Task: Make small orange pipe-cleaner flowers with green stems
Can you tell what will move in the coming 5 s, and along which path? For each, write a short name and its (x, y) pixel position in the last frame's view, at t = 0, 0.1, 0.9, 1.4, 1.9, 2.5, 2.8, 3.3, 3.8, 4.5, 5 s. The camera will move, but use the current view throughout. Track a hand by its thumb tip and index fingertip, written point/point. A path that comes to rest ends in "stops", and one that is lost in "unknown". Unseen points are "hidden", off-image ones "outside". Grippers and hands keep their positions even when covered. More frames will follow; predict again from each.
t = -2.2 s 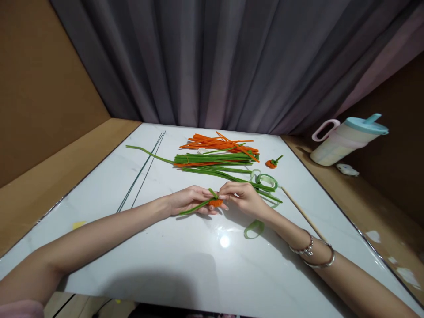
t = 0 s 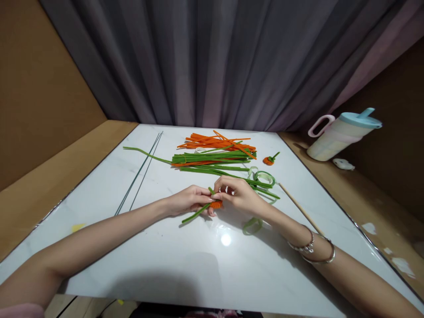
left hand: (215, 201)/(219, 203) (215, 200)/(220, 202) (213, 197)/(221, 198) (213, 198)/(222, 198) (213, 198)/(222, 197) (215, 198)/(225, 197) (215, 199)/(224, 196) (216, 198)/(222, 200) (215, 195)/(218, 195) stops
right hand: (214, 194)/(217, 197) (216, 195)/(219, 196) (224, 191)/(218, 198) (226, 193)/(219, 201) (226, 194)/(218, 202) (219, 193)/(230, 203) (217, 196)/(222, 206) (215, 194)/(223, 206) (216, 200)/(225, 203) (216, 194)/(222, 205) (214, 194)/(221, 204)

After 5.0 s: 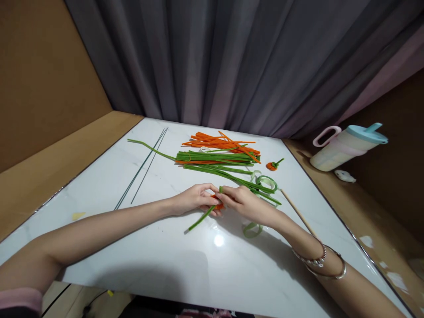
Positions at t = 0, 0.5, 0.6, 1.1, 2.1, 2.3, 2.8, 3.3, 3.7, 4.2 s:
orange pipe-cleaner flower with long green stem: (218, 203) (218, 192) (219, 193) (219, 197) (218, 191) (218, 190) (214, 181) (222, 188) (223, 191) (223, 193)
wooden stick: (301, 218) (301, 218) (301, 218) (301, 218) (303, 222) (303, 222) (298, 215) (255, 231) (253, 233) (252, 235)
left hand: (224, 201)/(220, 197) (221, 191)/(215, 186) (220, 192)/(214, 186) (222, 190)/(226, 195) (218, 185)/(222, 186) (217, 186)/(223, 183) (215, 178)/(216, 175) (218, 191)/(222, 182) (220, 196)/(224, 185) (219, 197)/(224, 188)
right hand: (218, 194)/(224, 205) (219, 206)/(225, 212) (225, 203)/(228, 209) (226, 205)/(232, 217) unknown

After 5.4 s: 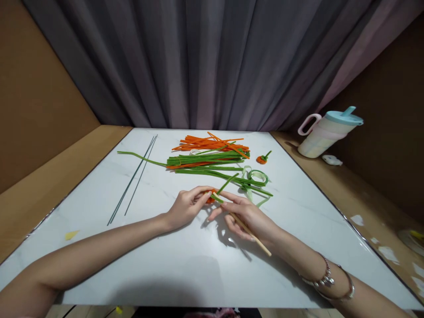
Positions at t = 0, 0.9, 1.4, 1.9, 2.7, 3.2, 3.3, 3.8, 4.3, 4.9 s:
orange pipe-cleaner flower with long green stem: (212, 197) (215, 197) (214, 198) (213, 203) (212, 206) (213, 200) (214, 201) (214, 200) (214, 197) (214, 202)
wooden stick: (243, 226) (254, 253) hidden hidden hidden hidden hidden hidden (244, 188) (236, 188)
left hand: (210, 196)/(215, 191) (210, 199)/(216, 193) (211, 200)/(217, 193) (215, 204)/(217, 198) (215, 198)/(214, 197) (218, 204)/(217, 194) (218, 203)/(218, 194) (217, 200)/(222, 196) (211, 194)/(219, 196) (212, 196)/(219, 199)
right hand: (220, 203)/(208, 191) (218, 207)/(208, 197) (221, 208)/(207, 202) (225, 213)/(208, 201) (228, 213)/(218, 226) (228, 208)/(217, 217) (228, 208)/(216, 216) (227, 207)/(217, 213) (246, 193)/(238, 190) (229, 202)/(218, 202)

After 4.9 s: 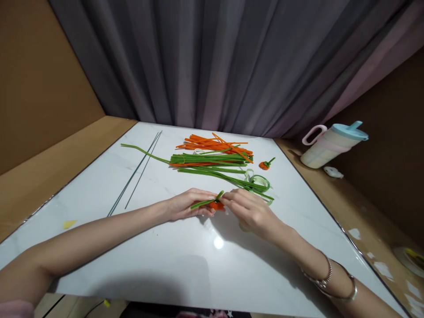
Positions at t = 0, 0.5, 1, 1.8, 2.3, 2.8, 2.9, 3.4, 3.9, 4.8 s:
orange pipe-cleaner flower with long green stem: (217, 203) (216, 208) (219, 208) (219, 208) (219, 210) (218, 211) (219, 213) (219, 212) (222, 216) (221, 216)
left hand: (215, 197)/(221, 201) (215, 205)/(223, 207) (218, 209)/(225, 205) (212, 205)/(229, 204) (213, 211)/(228, 207) (213, 203)/(224, 211) (214, 208)/(228, 208) (217, 212)/(227, 209) (221, 215)/(229, 211) (220, 214)/(216, 207)
right hand: (232, 205)/(221, 203) (227, 212)/(220, 210) (232, 206)/(221, 206) (232, 211)/(223, 209) (232, 206)/(218, 210) (232, 210)/(216, 209) (232, 209)/(217, 209) (227, 210)/(217, 208) (226, 204)/(219, 207) (231, 215)/(223, 215)

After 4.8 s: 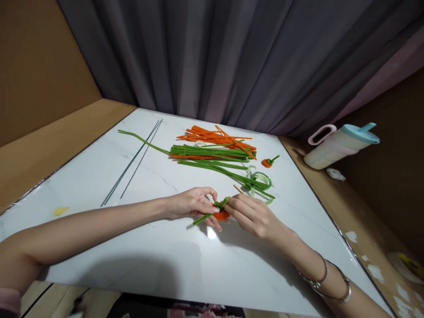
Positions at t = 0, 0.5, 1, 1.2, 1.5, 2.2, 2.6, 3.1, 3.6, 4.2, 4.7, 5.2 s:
orange pipe-cleaner flower with long green stem: (222, 212) (222, 210) (221, 210) (221, 210) (222, 208) (223, 206) (223, 205) (223, 211) (221, 211) (218, 214) (219, 211) (218, 204)
left hand: (221, 210)/(216, 203) (221, 209)/(216, 203) (221, 209)/(217, 202) (222, 210)/(217, 202) (223, 209)/(217, 200) (223, 206)/(217, 198) (224, 207)/(214, 198) (224, 214)/(216, 206) (224, 203)/(215, 208) (215, 205)/(209, 214) (218, 204)/(210, 213) (219, 195)/(209, 202)
right hand: (232, 213)/(223, 211) (233, 213)/(224, 213) (231, 213)/(225, 212) (231, 212)/(224, 214) (238, 204)/(224, 208) (239, 202)/(225, 208) (234, 202)/(231, 203) (236, 208)/(229, 210) (231, 206)/(227, 211) (222, 208)/(223, 213) (223, 206)/(226, 213) (229, 206)/(221, 200)

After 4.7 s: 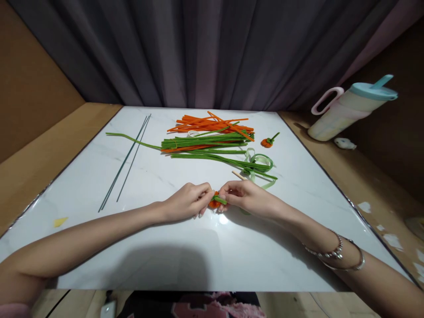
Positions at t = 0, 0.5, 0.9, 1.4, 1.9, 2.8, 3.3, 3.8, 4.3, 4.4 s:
orange pipe-cleaner flower with long green stem: (216, 201) (214, 194) (214, 194) (218, 200) (217, 199) (216, 194) (217, 197) (216, 199) (214, 191) (215, 194)
left hand: (215, 194)/(208, 204) (214, 185)/(205, 193) (214, 185)/(205, 194) (213, 193)/(209, 202) (213, 197)/(210, 205) (214, 188)/(210, 200) (212, 191)/(210, 200) (211, 201)/(208, 208) (216, 181)/(224, 188) (219, 187)/(226, 190)
right hand: (220, 195)/(223, 202) (226, 194)/(217, 189) (228, 197)/(220, 194) (228, 198)/(229, 205) (225, 197)/(228, 202) (221, 184)/(220, 194) (217, 184)/(222, 196) (216, 189)/(222, 204) (219, 186)/(222, 197) (219, 186)/(221, 197)

